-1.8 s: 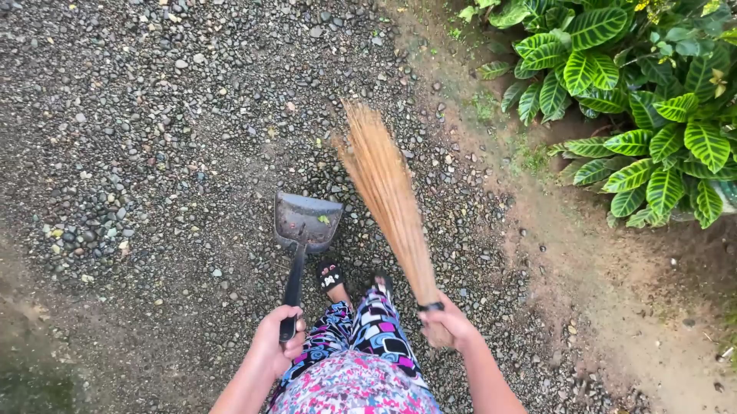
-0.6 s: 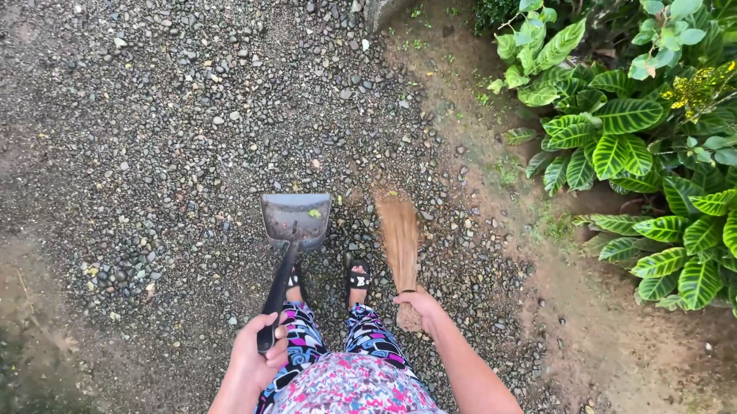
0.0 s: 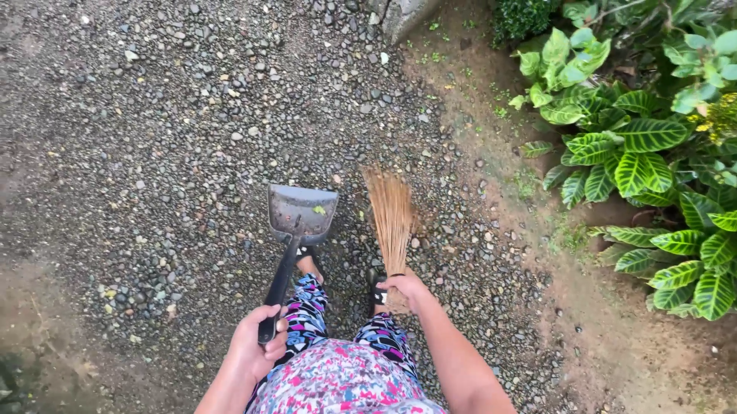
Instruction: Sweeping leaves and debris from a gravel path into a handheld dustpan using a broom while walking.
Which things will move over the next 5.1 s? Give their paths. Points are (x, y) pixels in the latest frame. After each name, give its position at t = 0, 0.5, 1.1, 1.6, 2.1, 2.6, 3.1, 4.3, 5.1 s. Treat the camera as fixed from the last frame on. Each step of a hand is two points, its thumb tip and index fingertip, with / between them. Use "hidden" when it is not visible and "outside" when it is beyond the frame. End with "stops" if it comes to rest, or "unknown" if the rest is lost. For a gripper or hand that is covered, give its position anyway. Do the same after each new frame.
brown stick broom: (391, 236) (369, 225) (321, 232) (279, 203) (265, 196) (265, 171) (265, 136) (230, 62) (166, 27)
gray dustpan with black handle: (299, 225) (230, 185) (199, 172) (185, 172) (166, 183) (177, 177) (168, 179) (109, 57) outside
left hand: (278, 308)/(285, 311) (218, 261)/(219, 262) (191, 240)/(191, 242) (177, 238)/(186, 236) (165, 245)/(166, 248) (164, 246)/(168, 248) (155, 252)/(163, 254) (108, 128)/(115, 130) outside
right hand: (378, 287)/(392, 273) (343, 253)/(346, 257) (309, 240)/(319, 251) (272, 215)/(277, 225) (258, 219)/(262, 227) (250, 222)/(269, 219) (267, 195)/(269, 198) (203, 83)/(209, 94) (151, 41)/(152, 45)

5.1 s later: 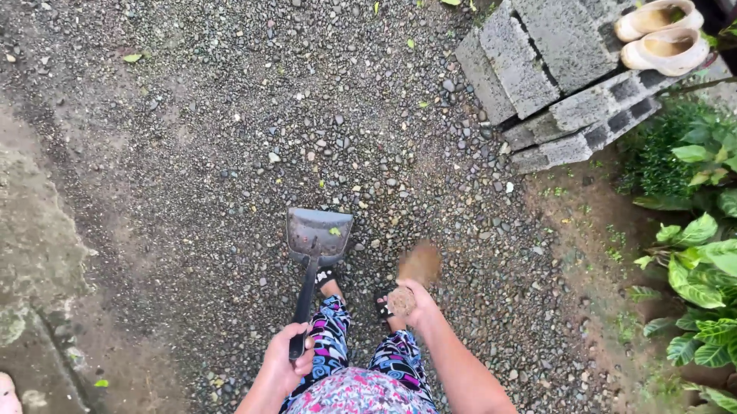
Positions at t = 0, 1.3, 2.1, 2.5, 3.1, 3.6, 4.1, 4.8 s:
brown stick broom: (415, 274) (319, 181) (325, 68) (342, 40) (384, 40) (431, 44) (435, 103) (396, 28)
gray dustpan with black handle: (317, 246) (236, 231) (291, 156) (302, 142) (298, 80) outside outside outside
left hand: (305, 328)/(307, 331) (228, 300)/(229, 306) (288, 231)/(300, 233) (301, 218)/(314, 220) (305, 159)/(311, 163) (311, 76)/(312, 78) outside/(286, 4) outside
right hand: (399, 286)/(400, 290) (323, 218)/(334, 215) (323, 123)/(335, 115) (343, 87)/(362, 82) (395, 85)/(400, 85) (427, 114)/(440, 109) (410, 93)/(412, 108) (361, 35)/(361, 43)

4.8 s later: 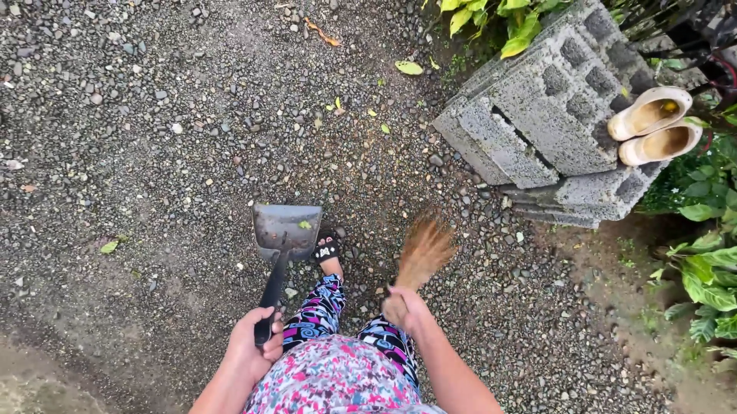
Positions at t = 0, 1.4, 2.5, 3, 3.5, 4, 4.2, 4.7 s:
brown stick broom: (417, 267) (381, 138) (454, 45) (469, 43) (454, 27) (407, 55) (361, 62) (302, 73)
gray dustpan with black handle: (286, 241) (282, 206) hidden hidden (311, 116) (278, 61) (258, 60) (201, 57)
large pale green leaf: (409, 68) (409, 68) (405, 61) (344, 20) stops
small narrow yellow-green leaf: (337, 103) (337, 103) (337, 103) (337, 103) (337, 103) (337, 103) (337, 103) (274, 5)
left hand: (271, 311)/(278, 314) (264, 285)/(281, 288) unknown
right hand: (387, 291)/(388, 294) (376, 185)/(380, 180) (454, 84)/(459, 82) (457, 73)/(462, 83) (443, 81)/(448, 79) (402, 112)/(405, 113) (364, 95)/(369, 102) (302, 110)/(332, 107)

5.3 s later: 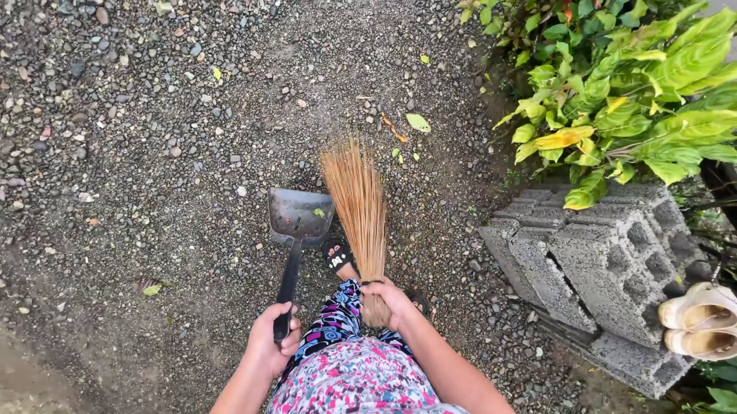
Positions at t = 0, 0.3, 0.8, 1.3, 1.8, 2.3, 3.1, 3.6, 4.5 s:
brown stick broom: (363, 228) (375, 239) (363, 222) (373, 194) (422, 192) (462, 153) (424, 109) (404, 110) (300, 316)
gray dustpan with black handle: (299, 228) (302, 238) (309, 242) (305, 230) (317, 212) (365, 185) (371, 178) (337, 223) (259, 408)
large pale green leaf: (418, 122) (418, 122) (418, 122) (418, 122) (418, 122) (418, 122) outside (337, 17) (337, 17)
left hand: (289, 307)/(291, 311) (291, 311)/(294, 316) (298, 309)/(299, 317) (298, 302)/(299, 310) (311, 292)/(316, 297) (363, 254)/(374, 259) (386, 255)/(399, 258) (375, 293)/(386, 292) outside
right hand: (363, 292)/(369, 281) (365, 270)/(368, 274) (356, 263)/(362, 265) (380, 255)/(383, 243) (398, 217)/(402, 222) (442, 198)/(452, 191) (448, 180)/(448, 159) (424, 163)/(429, 158) (332, 337)/(339, 327)

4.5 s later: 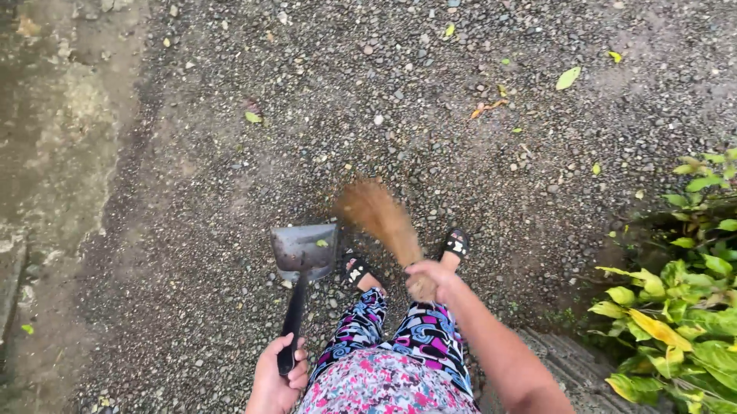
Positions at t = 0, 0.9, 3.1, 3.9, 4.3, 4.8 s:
brown stick broom: (394, 232) (402, 168) (279, 31) (405, 14) (255, 25) outside
gray dustpan with black handle: (305, 262) (214, 256) (267, 132) outside outside outside
green and purple leaf: (252, 116) (252, 116) outside outside stops
left hand: (292, 336)/(301, 342) (204, 353)/(225, 347) (249, 209)/(269, 212) (178, 25)/(194, 36) outside outside
right hand: (405, 270)/(409, 270) (390, 218)/(406, 202) (278, 65)/(281, 71) (362, 60)/(378, 70) (245, 43)/(269, 64) outside

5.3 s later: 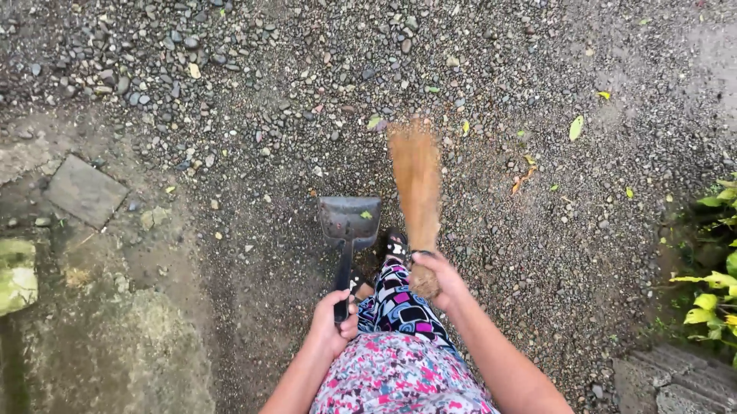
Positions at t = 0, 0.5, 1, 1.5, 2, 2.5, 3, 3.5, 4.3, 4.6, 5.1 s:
brown stick broom: (419, 207) (357, 149) (420, 74) (470, 58) (495, 71) (483, 73) (384, 27) (347, 9) outside outside outside
gray dustpan with black handle: (349, 230) (358, 195) (374, 172) (400, 142) (402, 122) (385, 108) (322, 64) (232, 52) (252, 12) outside outside
green and purple leaf: (375, 122) (375, 122) (474, 42) (480, 45) stops
left hand: (348, 294)/(350, 300) (354, 267)/(357, 273) (372, 237)/(377, 241) (392, 221)/(397, 216) (403, 187)/(403, 197) (389, 173)/(384, 183) (318, 128)/(314, 138) (239, 114)/(240, 123) (251, 65)/(252, 72) (264, 28)/(264, 34) outside
right hand: (413, 256)/(419, 248) (372, 170)/(376, 175) (424, 115)/(429, 115) (466, 97)/(471, 98) (494, 110)/(491, 114) (491, 105)/(486, 112) (348, 70)/(361, 74) (344, 29)/(352, 35) outside outside outside

